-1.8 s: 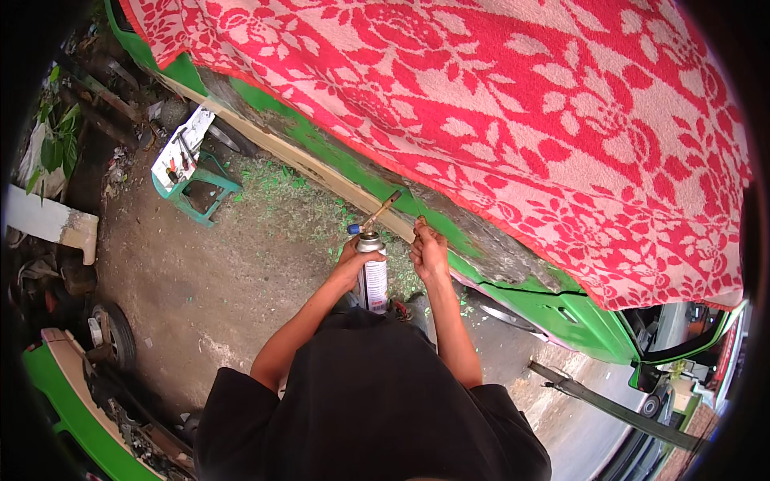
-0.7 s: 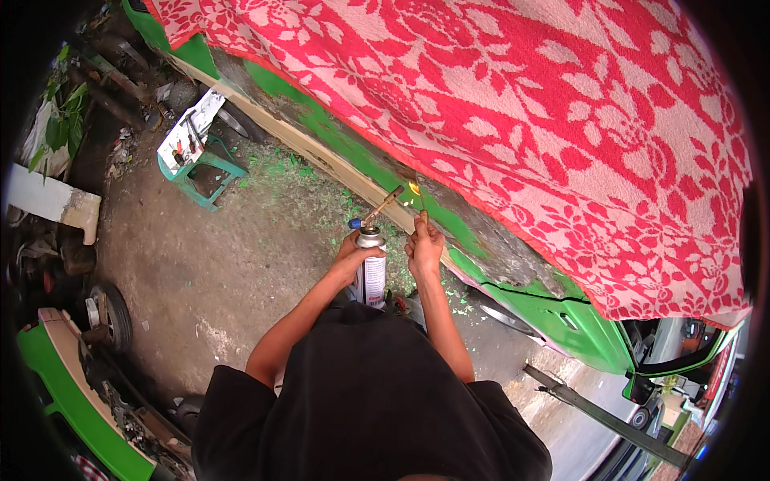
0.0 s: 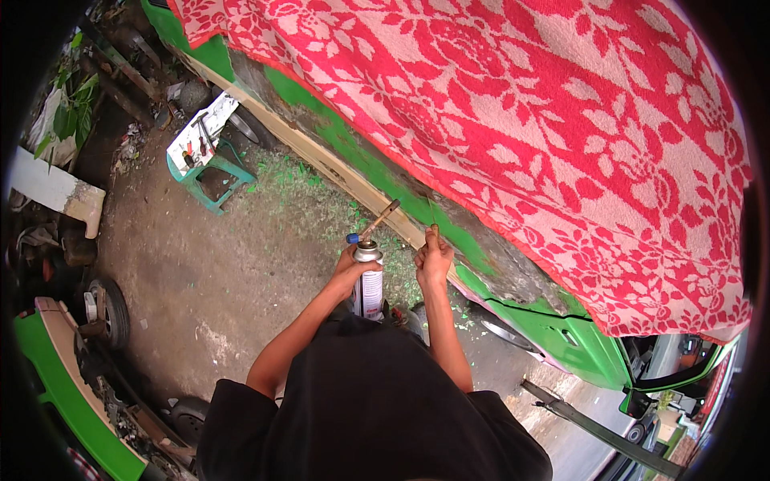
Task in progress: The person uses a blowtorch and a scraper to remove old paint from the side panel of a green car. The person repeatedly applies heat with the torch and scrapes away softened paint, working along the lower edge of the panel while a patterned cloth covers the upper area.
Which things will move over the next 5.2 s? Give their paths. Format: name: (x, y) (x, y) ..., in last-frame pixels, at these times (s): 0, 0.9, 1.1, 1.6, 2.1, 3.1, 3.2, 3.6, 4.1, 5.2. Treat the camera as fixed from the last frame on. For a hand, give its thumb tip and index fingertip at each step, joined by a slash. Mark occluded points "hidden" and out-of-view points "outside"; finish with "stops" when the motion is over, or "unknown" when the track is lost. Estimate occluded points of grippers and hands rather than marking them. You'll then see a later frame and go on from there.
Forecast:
butane blowtorch with white canister: (371, 271) (376, 273) (380, 271) (384, 263) (374, 260) (360, 257) (359, 257) (354, 254) (350, 252) (344, 239)
metal paint scraper with wooden handle: (433, 221) (434, 225) (442, 228) (438, 223) (423, 212) (404, 203) (407, 204) (404, 203) (392, 199) (386, 196)
left hand: (380, 267)/(373, 251) (384, 270)/(381, 254) (389, 268)/(386, 254) (395, 261)/(391, 245) (384, 257)/(379, 240) (371, 252)/(366, 239) (370, 251)/(364, 238) (364, 249)/(358, 236) (358, 248)/(354, 232) (352, 244)/(348, 228)
right hand: (424, 224)/(425, 235) (431, 232)/(428, 241) (436, 240)/(439, 254) (432, 235)/(437, 244) (421, 221)/(424, 229) (404, 209)/(404, 218) (403, 210)/(404, 218) (399, 208)/(401, 217) (389, 204)/(389, 213) (378, 200)/(378, 209)

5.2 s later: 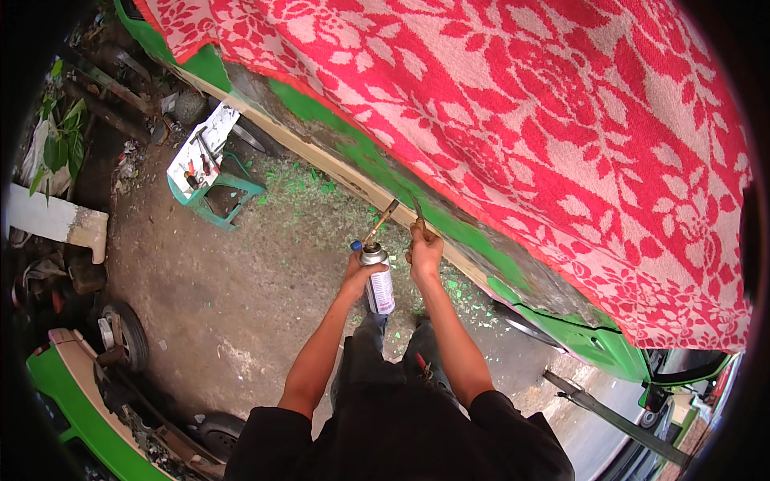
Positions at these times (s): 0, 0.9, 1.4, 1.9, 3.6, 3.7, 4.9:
butane blowtorch with white canister: (377, 265) (372, 266) (373, 260) (368, 263) (499, 373) (500, 373) (548, 374)
metal paint scraper with wooden handle: (420, 216) (414, 214) (414, 216) (401, 208) (556, 348) (556, 347) (587, 327)
left hand: (386, 269)/(379, 251) (382, 271)/(377, 255) (383, 264)/(376, 248) (378, 267)/(375, 251) (508, 379)/(504, 365) (509, 379)/(505, 365) (555, 377)/(549, 364)
right hand: (412, 222)/(412, 232) (406, 219)/(407, 230) (406, 220)/(406, 228) (398, 211)/(401, 221) (558, 352)/(548, 365) (559, 352)/(549, 364) (592, 327)/(585, 342)

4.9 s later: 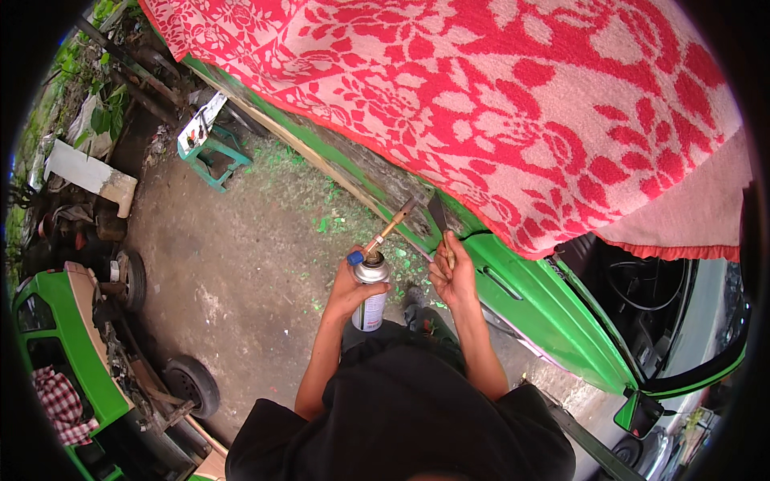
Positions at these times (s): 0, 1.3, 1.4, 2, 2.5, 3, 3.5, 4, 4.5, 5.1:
butane blowtorch with white canister: (372, 277) (354, 281) (350, 281) (328, 281) (341, 285) (340, 285) (327, 286) stops
metal paint scraper with wooden handle: (443, 228) (420, 215) (437, 232) (436, 211) (447, 226) (435, 216) (436, 220) (423, 208) stops
left hand: (389, 288)/(374, 263) (369, 297)/(360, 265) (364, 298)/(356, 266) (343, 293)/(333, 267) (354, 298)/(342, 273) (355, 297)/(341, 273) (342, 298)/(330, 272) stops
right hand: (452, 230)/(445, 253) (433, 222)/(427, 245) (444, 234)/(435, 255) (447, 216)/(444, 241) (454, 231)/(451, 255) (446, 220)/(444, 246) (437, 216)/(434, 238) (432, 210)/(429, 233) (433, 210)/(431, 234) (427, 218)/(433, 245)

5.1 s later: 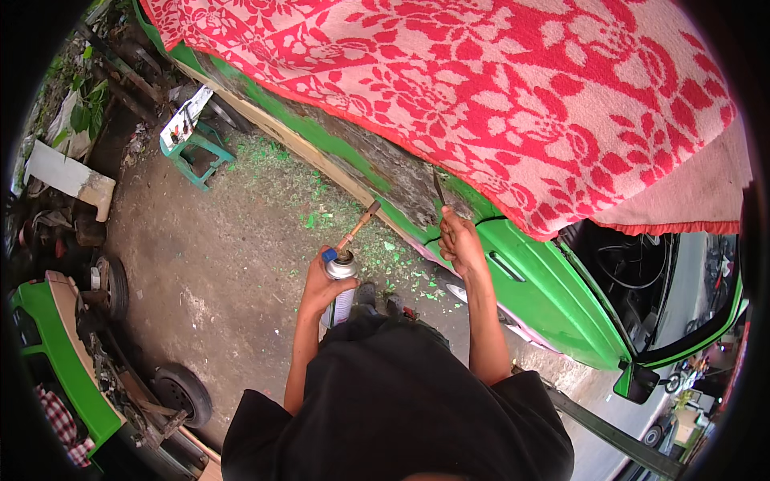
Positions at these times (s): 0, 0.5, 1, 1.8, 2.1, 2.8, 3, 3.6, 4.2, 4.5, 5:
butane blowtorch with white canister: (342, 273) (355, 267) (353, 271) (345, 270) (345, 270) (342, 276) (342, 271) (335, 276) (378, 261) (384, 250) (378, 250)
metal paint scraper with wooden handle: (442, 201) (443, 197) (434, 196) (419, 204) (419, 202) (408, 200) (421, 196) (410, 209) (456, 223) (455, 219) (452, 215)
left hand: (358, 283)/(342, 261) (368, 278)/(356, 253) (368, 281)/(355, 257) (358, 282)/(348, 253) (358, 282)/(349, 256) (357, 287)/(344, 263) (355, 284)/(345, 258) (350, 288)/(338, 265) (388, 271)/(387, 230) (398, 261)/(397, 226) (394, 261)/(388, 229)
right hand: (442, 206)/(448, 231) (445, 200)/(450, 225) (439, 201)/(442, 227) (430, 199)/(431, 225) (430, 197)/(426, 221) (420, 196)/(417, 222) (428, 194)/(423, 218) (421, 202)/(421, 228) (465, 221)/(462, 248) (464, 219)/(460, 244) (461, 215)/(456, 239)

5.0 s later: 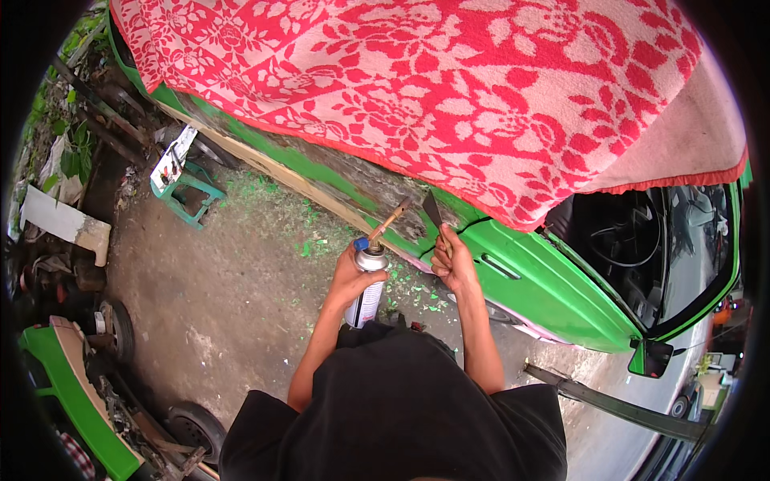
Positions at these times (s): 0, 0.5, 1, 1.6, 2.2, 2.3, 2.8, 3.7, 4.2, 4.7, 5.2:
butane blowtorch with white canister: (371, 267) (362, 271) (365, 273) (358, 273) (364, 272) (363, 272) (363, 275) (390, 272) stops
metal paint scraper with wooden handle: (438, 224) (430, 221) (439, 224) (434, 219) (430, 221) (431, 222) (425, 216) (456, 247) (456, 251) (457, 232) (453, 227)
left hand: (387, 276)/(378, 246) (380, 279)/(371, 253) (380, 284)/(371, 243) (374, 282)/(365, 256) (379, 282)/(372, 252) (379, 281)/(371, 250) (379, 285)/(369, 259) (403, 284)/(394, 258) (405, 281)/(398, 251) (402, 278)/(392, 254) (405, 278)/(392, 256)
right hand: (447, 222)/(446, 247) (442, 222)/(439, 246) (445, 224)/(444, 247) (441, 216)/(439, 239) (441, 220)/(440, 245) (443, 221)/(440, 245) (439, 218)/(436, 242) (465, 255)/(459, 267) (470, 254)/(457, 271) (467, 238)/(459, 258) (461, 233)/(458, 255)

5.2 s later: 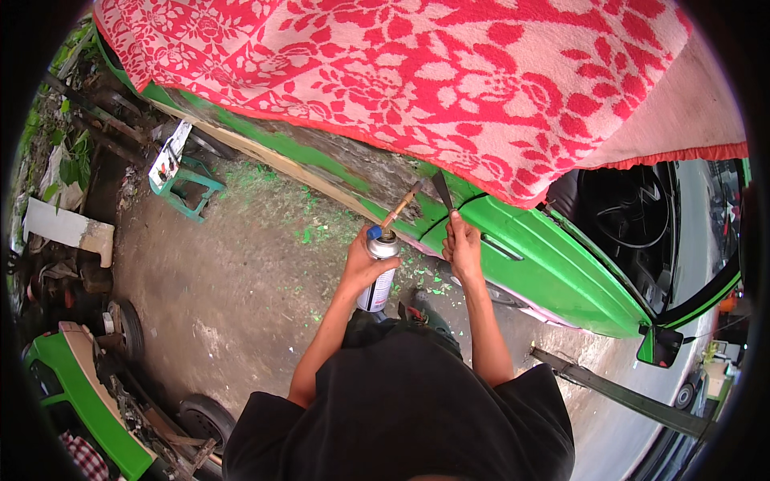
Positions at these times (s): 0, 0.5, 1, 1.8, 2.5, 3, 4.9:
butane blowtorch with white canister: (383, 253) (384, 258) (383, 255) (380, 253) (386, 258) (382, 260) (394, 273)
metal paint scraper with wooden handle: (449, 206) (442, 204) (452, 210) (440, 205) (453, 210) (439, 203) (449, 234)
left hand: (399, 261)/(385, 238) (401, 264)/(384, 246) (401, 263)/(383, 244) (399, 262)/(380, 244) (401, 268)/(387, 245) (399, 270)/(383, 250) (409, 280)/(392, 263)
right hand: (457, 212)/(455, 236) (449, 214)/(446, 235) (455, 213)/(457, 236) (449, 215)/(446, 237) (456, 217)/(457, 241) (449, 212)/(448, 235) (456, 238)/(450, 258)

